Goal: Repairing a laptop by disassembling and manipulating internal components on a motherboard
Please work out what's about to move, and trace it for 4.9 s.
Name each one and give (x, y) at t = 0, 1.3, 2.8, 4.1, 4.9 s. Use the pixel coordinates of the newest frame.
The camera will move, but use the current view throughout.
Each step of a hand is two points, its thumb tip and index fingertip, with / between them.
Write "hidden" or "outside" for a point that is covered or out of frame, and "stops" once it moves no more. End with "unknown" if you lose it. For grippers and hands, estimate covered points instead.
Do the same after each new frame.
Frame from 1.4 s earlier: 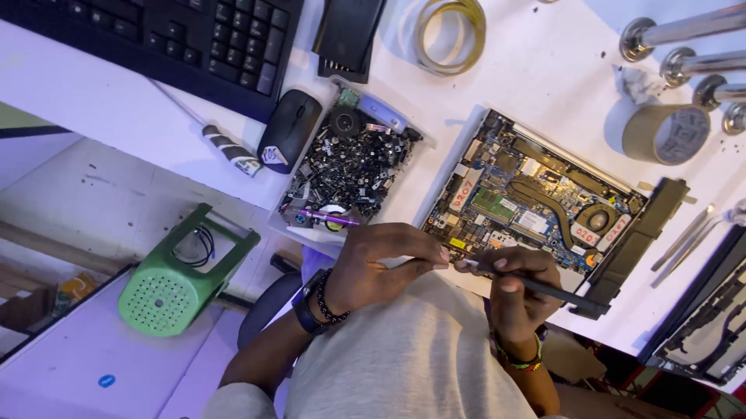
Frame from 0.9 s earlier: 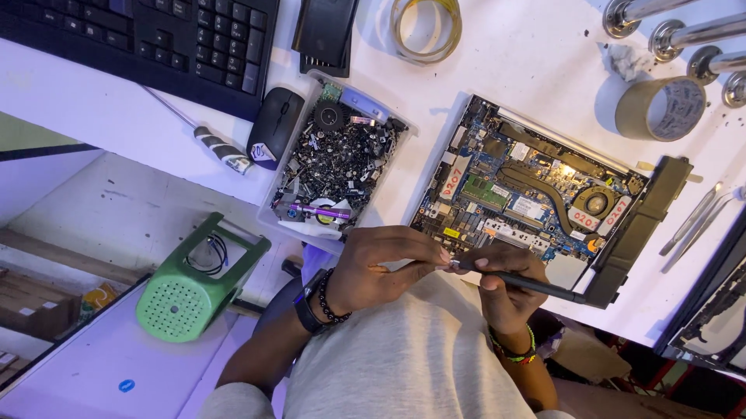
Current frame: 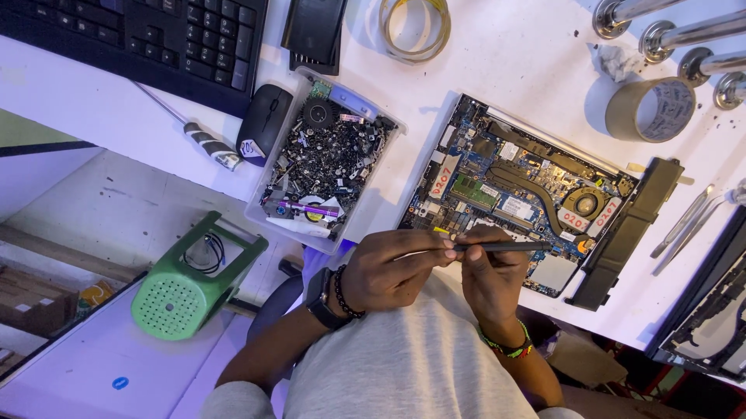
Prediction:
black precision screwdriver: (504, 247) (530, 74) (524, 80) (497, 87) (497, 81)
left hand: (437, 254)/(454, 258) (443, 150)/(461, 121) (453, 146)/(461, 119) (443, 143)/(458, 120) (452, 146)/(461, 124)
right hand: (476, 247)/(468, 240) (502, 72)/(514, 71) (488, 80)/(501, 79) (466, 92)/(481, 83) (461, 87)/(477, 81)

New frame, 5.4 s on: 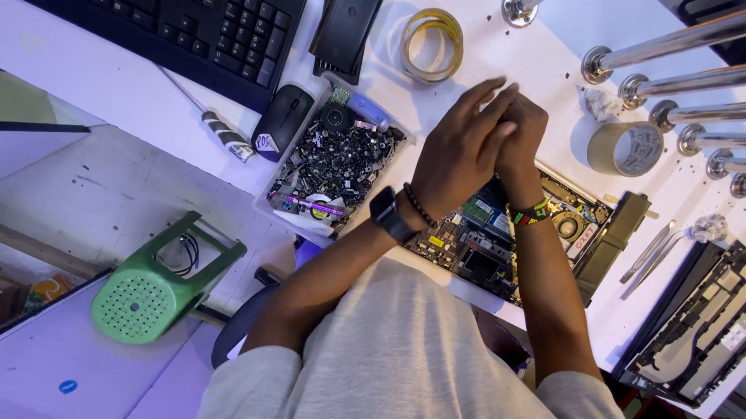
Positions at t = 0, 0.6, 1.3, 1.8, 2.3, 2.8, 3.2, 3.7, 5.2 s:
black precision screwdriver: (503, 113) (508, 118) (513, 121) (518, 117) (516, 107) (526, 110) (523, 107) (521, 108) (518, 213)
left hand: (512, 123)/(518, 87) (492, 116)/(543, 103) (514, 114)/(540, 113) (529, 114)/(551, 103) (517, 106)/(538, 92) (462, 161)/(472, 138) (462, 173)/(470, 159) (458, 173)/(464, 159) (447, 202)/(455, 190)
right hand: (481, 104)/(499, 124) (492, 116)/(497, 116) (496, 116)/(509, 122) (496, 111)/(501, 113) (492, 116)/(497, 121) (493, 112)/(502, 106) (490, 109)/(498, 104) (489, 110)/(497, 104) (489, 212)/(498, 204)

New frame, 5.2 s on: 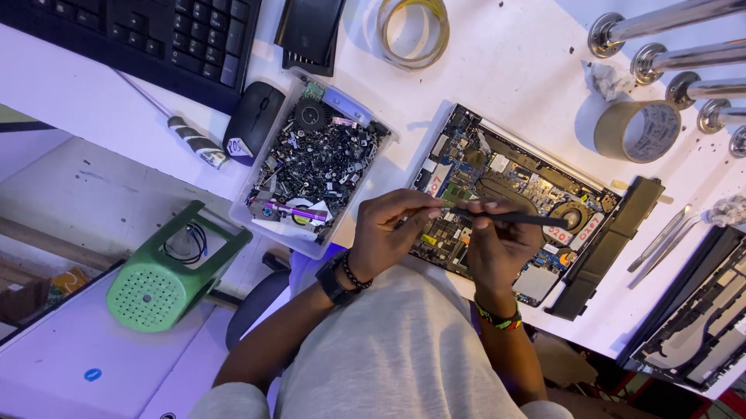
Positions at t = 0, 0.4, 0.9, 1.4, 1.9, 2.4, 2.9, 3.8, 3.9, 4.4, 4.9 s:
black precision screwdriver: (511, 218) (509, 233) (516, 227) (520, 204) (522, 209) (504, 213) (486, 201) (464, 197) (463, 196) (454, 196) (442, 195)
left hand: (431, 210)/(439, 198) (434, 220)/(442, 214) (451, 239)/(443, 161) (418, 212)/(421, 193) (414, 207)/(415, 187) (414, 205)/(416, 178) (411, 209)/(419, 184) (407, 210)/(421, 184) (408, 209)/(421, 184) (408, 211)/(421, 187) (411, 213)/(414, 179)
right hand: (479, 218)/(489, 208) (477, 233)/(493, 227) (490, 234)/(504, 225) (510, 207)/(509, 204) (508, 209)/(510, 205) (487, 213)/(488, 208) (460, 198)/(468, 194) (434, 191)/(446, 190) (434, 191)/(446, 188) (429, 192)/(430, 191) (418, 197)/(437, 190)

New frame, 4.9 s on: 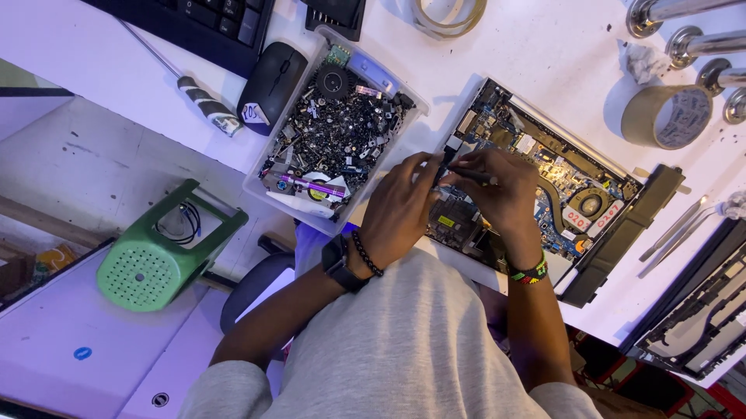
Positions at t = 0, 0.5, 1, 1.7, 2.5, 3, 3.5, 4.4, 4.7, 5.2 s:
black precision screwdriver: (470, 173) (484, 182) (487, 180) (497, 177) (501, 163) (503, 169) (576, 193) (610, 286) (607, 285) (595, 279)
left hand: (436, 191)/(442, 155) (484, 174)/(507, 179) (485, 181)/(504, 185) (487, 175)/(514, 181) (462, 172)/(484, 148) (445, 187)/(450, 168) (445, 185)/(460, 179) (710, 157)/(707, 155) (675, 111)/(671, 118) (650, 111)/(645, 116)
right hand: (444, 175)/(464, 169) (467, 173)/(479, 160) (462, 165)/(479, 161) (470, 170)/(476, 169) (468, 170)/(478, 158) (469, 174)/(481, 162) (541, 194)/(552, 182) (592, 273)/(600, 272) (594, 276)/(595, 274) (583, 270)/(584, 268)

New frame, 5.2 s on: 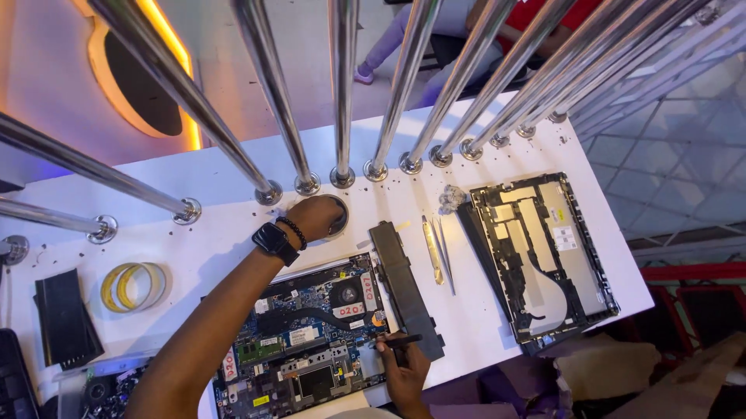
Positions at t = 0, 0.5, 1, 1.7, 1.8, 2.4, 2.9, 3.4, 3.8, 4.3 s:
left hand: (327, 220)/(329, 222) (319, 222)/(321, 225) (320, 232)/(323, 235) (332, 230)/(339, 232) (334, 226)/(340, 227) (318, 221)/(325, 206) (293, 219)/(291, 210) (242, 278)/(249, 269) (274, 312)/(286, 303) (277, 317)/(289, 308)

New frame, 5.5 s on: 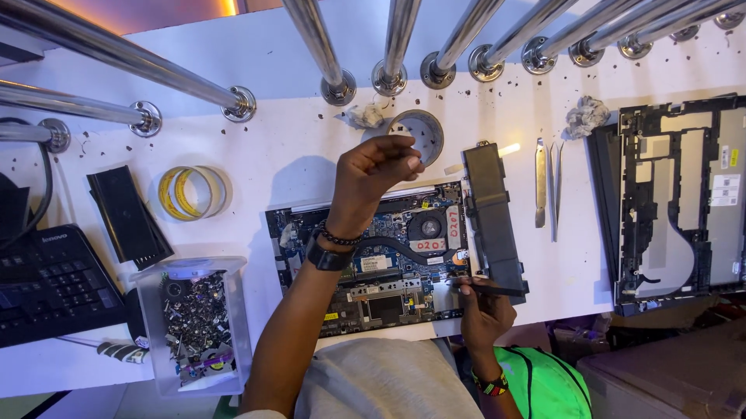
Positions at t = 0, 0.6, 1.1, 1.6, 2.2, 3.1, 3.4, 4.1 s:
left hand: (413, 164)/(412, 142) (404, 155)/(408, 139) (390, 140)/(416, 131) (405, 149)/(413, 154) (425, 142)/(428, 151) (420, 127)/(421, 118) (417, 128)/(426, 124) (347, 162)/(356, 136)

